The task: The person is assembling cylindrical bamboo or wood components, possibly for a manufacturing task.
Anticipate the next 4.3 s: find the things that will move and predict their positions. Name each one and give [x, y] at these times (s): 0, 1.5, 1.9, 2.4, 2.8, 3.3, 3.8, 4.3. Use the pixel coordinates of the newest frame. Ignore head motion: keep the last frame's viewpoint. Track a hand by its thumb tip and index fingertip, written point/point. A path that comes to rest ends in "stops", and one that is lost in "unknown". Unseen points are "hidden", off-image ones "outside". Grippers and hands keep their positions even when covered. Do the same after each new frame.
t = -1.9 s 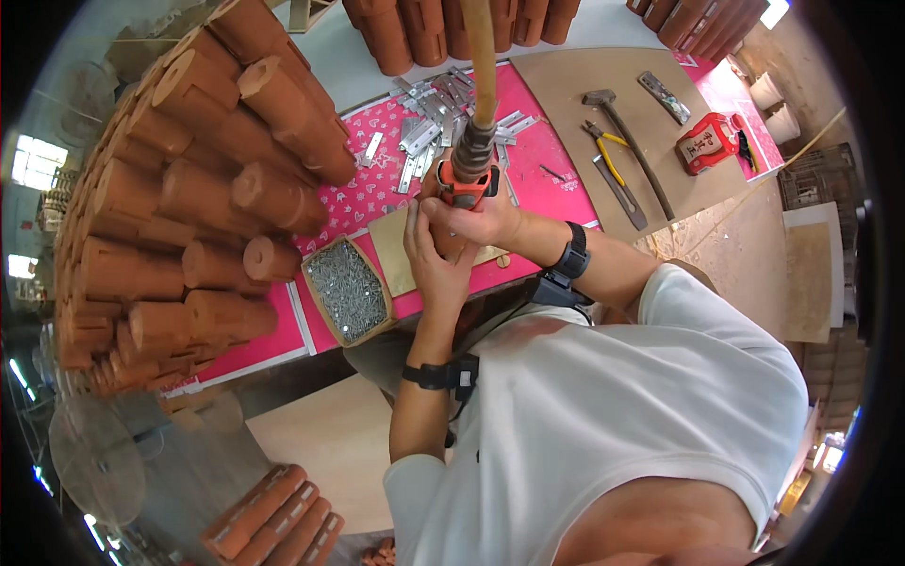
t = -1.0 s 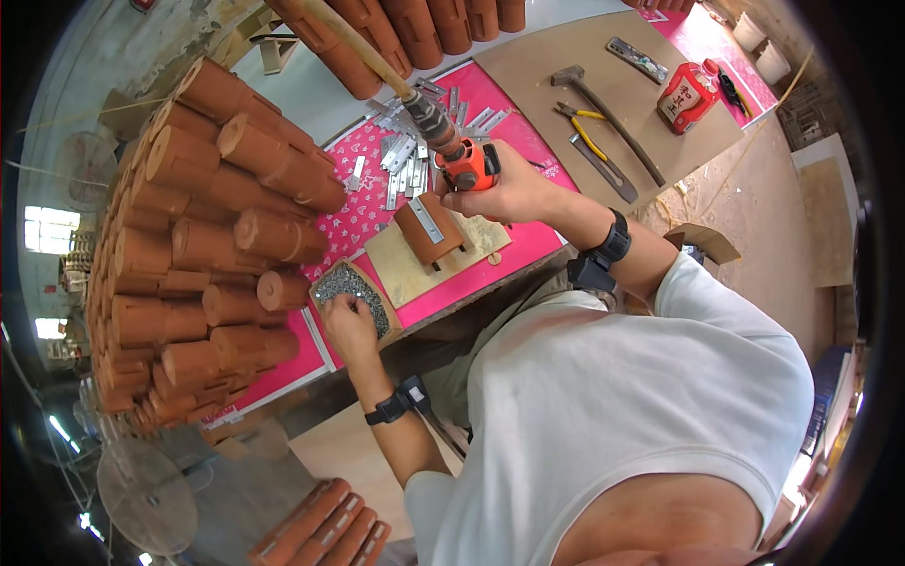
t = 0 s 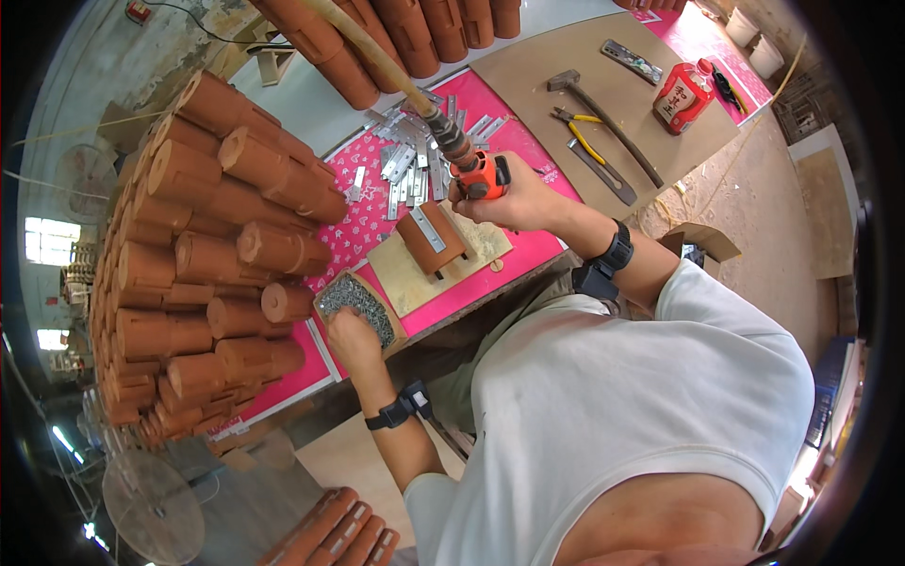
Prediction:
orange pneumatic screwdriver: [478, 174] [413, 163] [419, 164] [413, 155] [406, 155] [412, 172] [421, 172] [477, 167]
left hand: [360, 317]/[354, 315] [449, 261]/[445, 255] [450, 259]/[444, 257] [438, 233]/[428, 230] [425, 221]/[416, 218] [451, 233]/[401, 215] [460, 232]/[400, 209] [459, 255]/[424, 194]
right hand: [464, 211]/[459, 199] [384, 206]/[377, 193] [391, 210]/[382, 193] [384, 191]/[377, 179] [379, 188]/[374, 174] [390, 204]/[377, 189] [393, 206]/[387, 189] [462, 196]/[458, 183]

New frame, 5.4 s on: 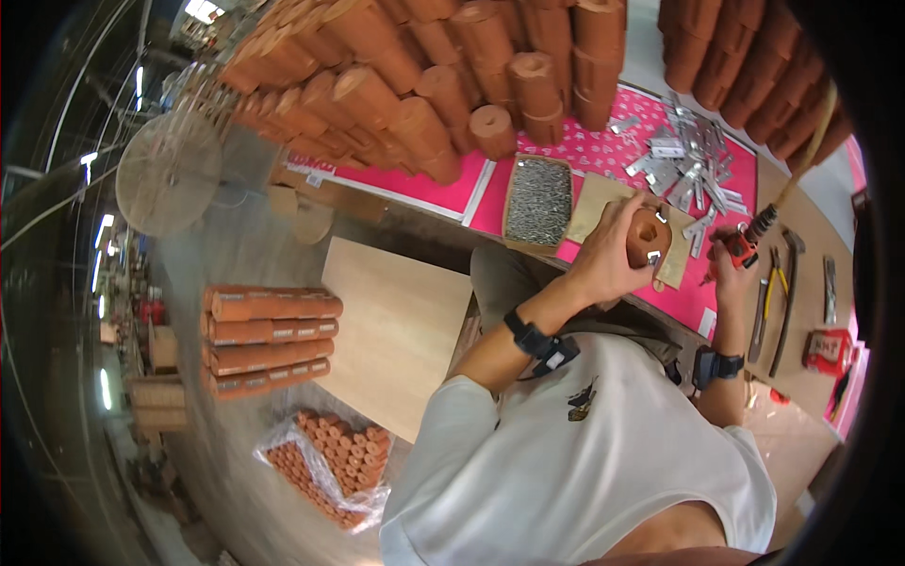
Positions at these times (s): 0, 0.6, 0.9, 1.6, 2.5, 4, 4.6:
orange pneumatic screwdriver: [740, 248] [734, 253] [735, 256] [730, 256] [715, 244] stops
brown grooved cylinder: [646, 236] [393, 303] [411, 316] [423, 318] stops
brown grooved cylinder: hidden [363, 106] [363, 106] [359, 103] [632, 203] [636, 216] [636, 216]
small metal plate: hidden hidden hidden hidden hidden [643, 170] [639, 206]
left hand: [646, 265]/[637, 193] [402, 302]/[371, 297] [422, 318]/[388, 315] [391, 98]/[332, 92] [654, 225]/[631, 175] [639, 157]/[641, 139] [637, 201]/[641, 184]
right hand: [717, 242]/[721, 231] [709, 249]/[713, 239] [711, 250]/[715, 240] [709, 249]/[714, 240] [697, 247]/[703, 236] stops

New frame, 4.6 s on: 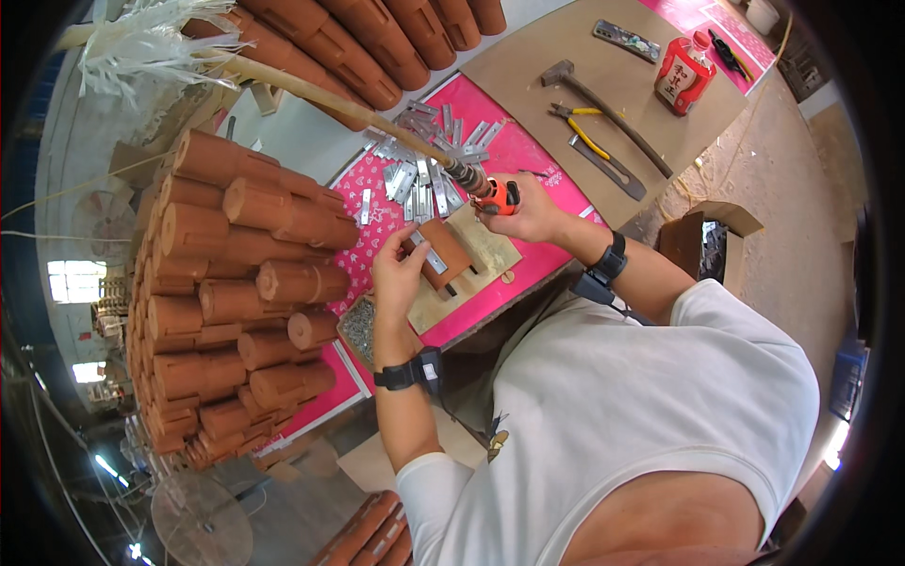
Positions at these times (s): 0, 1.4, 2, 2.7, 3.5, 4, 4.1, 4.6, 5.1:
orange pneumatic screwdriver: [493, 195] [496, 191] [487, 185] [398, 221] [389, 218] [394, 230] stops
brown grooved cylinder: [438, 253] [438, 253] [438, 253] [438, 253] [453, 256] [449, 265] [448, 267] [440, 274] [445, 276]
left hand: [427, 246]/[417, 228] [387, 333]/[380, 333] [408, 313]/[407, 311] [464, 291]/[459, 284] [446, 254]/[436, 250] [448, 255]/[438, 249] [448, 254]/[439, 248] [453, 261]/[432, 252] [478, 261]/[418, 250]
right hand: [486, 222]/[480, 207] [485, 216]/[486, 204] [469, 219]/[460, 202] [382, 273]/[365, 254] [381, 253]/[367, 244] [390, 266]/[377, 257] [393, 269]/[379, 259] [395, 267]/[374, 250] [394, 268]/[384, 259]

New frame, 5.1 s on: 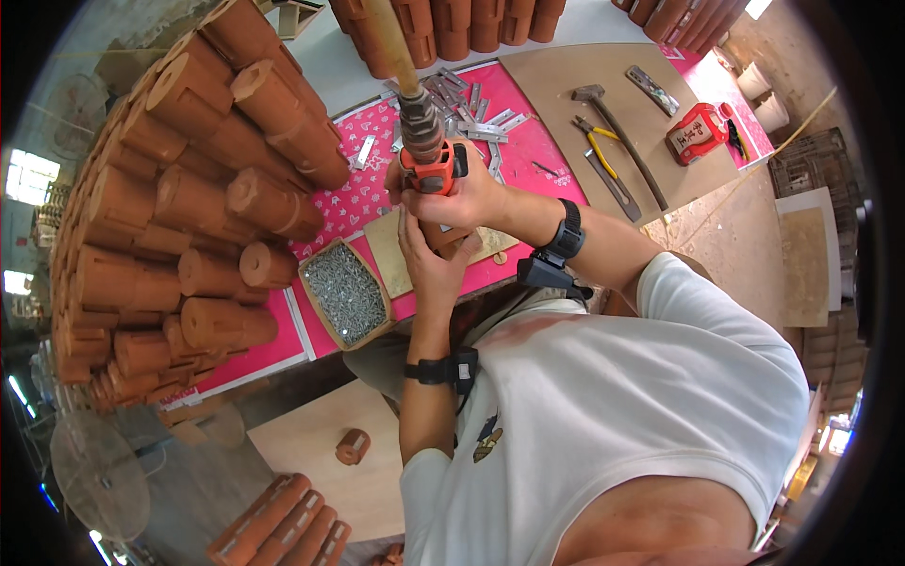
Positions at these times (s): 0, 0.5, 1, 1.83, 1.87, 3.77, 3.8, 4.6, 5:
orange pneumatic screwdriver: [430, 166] [445, 156] [472, 143] [481, 134] [484, 132] [433, 124] [433, 124] [422, 122] [412, 130]
left hand: [474, 235]/[417, 206] [437, 244]/[390, 218] [348, 279]/[340, 275] [328, 275]/[320, 273] [328, 274]/[320, 270] [434, 240]/[429, 238] [434, 240]/[429, 238] [430, 203]/[418, 198] [427, 199]/[417, 197]
right hand: [411, 203]/[403, 190] [413, 192]/[412, 178] [443, 175]/[438, 160] [456, 165]/[453, 146] [456, 163]/[454, 144] [398, 172]/[390, 155] [399, 171]/[391, 155] [391, 156]/[391, 140] [385, 166]/[379, 145]

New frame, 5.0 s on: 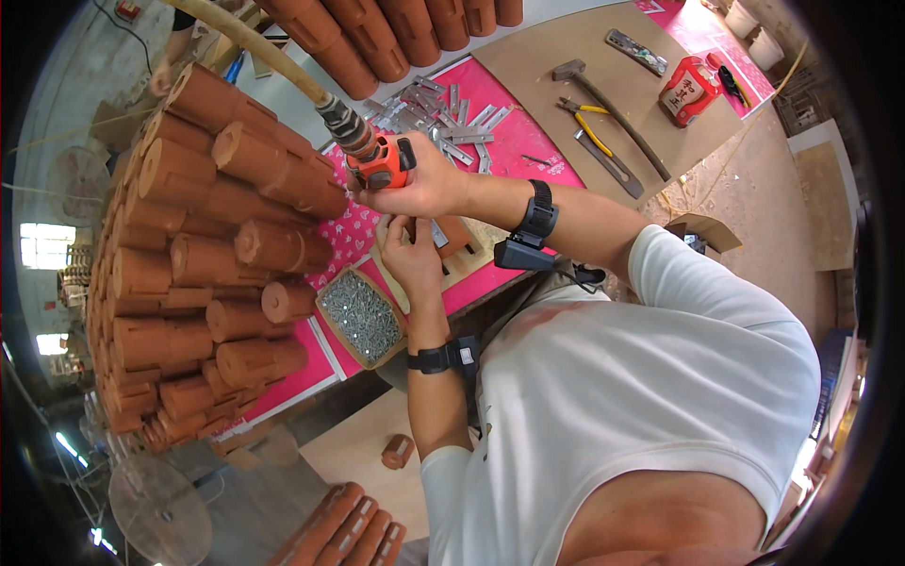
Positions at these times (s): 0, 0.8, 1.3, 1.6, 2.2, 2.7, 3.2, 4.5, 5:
orange pneumatic screwdriver: [382, 163] [389, 182] [477, 152] [499, 170] [495, 176] [484, 179] [508, 177] stops
brown grooved cylinder: [445, 235] [426, 239] [451, 229] [443, 226] [438, 234] stops
left hand: [422, 215]/[414, 214] [458, 221]/[407, 209] [465, 243]/[424, 189] [444, 260]/[403, 199] [409, 231]/[381, 203] [427, 230]/[404, 206] [336, 198]/[352, 182] [193, 155]/[242, 113] [195, 157]/[241, 119]
right hand: [364, 204]/[354, 184] [377, 217]/[371, 202] [460, 182]/[458, 169] [485, 197]/[485, 184] [482, 204]/[482, 188] [481, 205]/[481, 189] [491, 198]/[496, 188] stops

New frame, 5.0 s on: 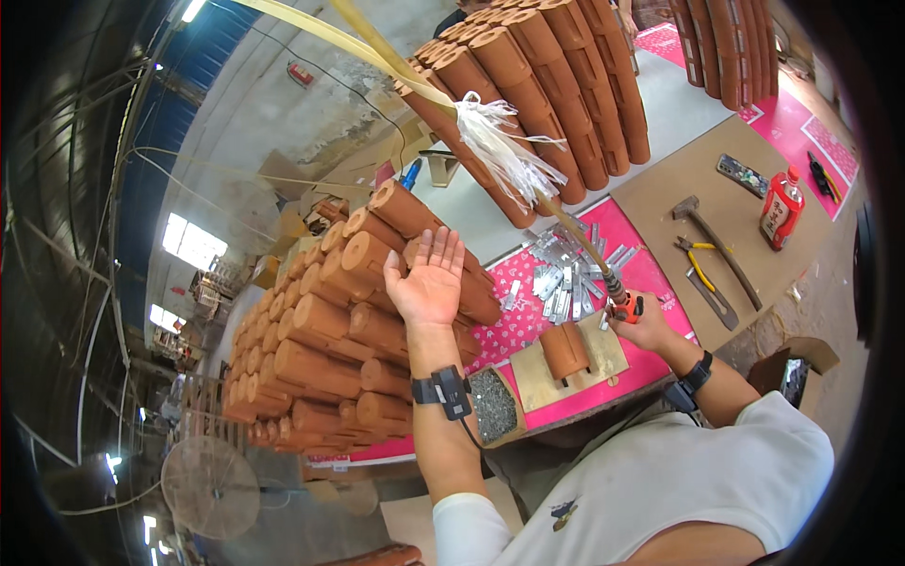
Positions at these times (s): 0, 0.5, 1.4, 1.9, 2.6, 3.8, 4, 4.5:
orange pneumatic screwdriver: [625, 306] [623, 302] [613, 300] [608, 299] [584, 255] [575, 284] [557, 281] [549, 265]
left hand: [389, 251]/[428, 231] [385, 266]/[419, 245] [454, 472]/[468, 464] [474, 465]/[487, 458] [499, 422]/[515, 415] [471, 491]/[481, 490] [498, 507]/[512, 505] [536, 563]/[547, 556]
right hand: [610, 321]/[614, 314] [608, 320]/[610, 312] [602, 321]/[603, 311] [600, 321]/[602, 312] [563, 276]/[560, 267] [564, 299]/[571, 281] [557, 299]/[561, 284] [548, 277]/[548, 264]

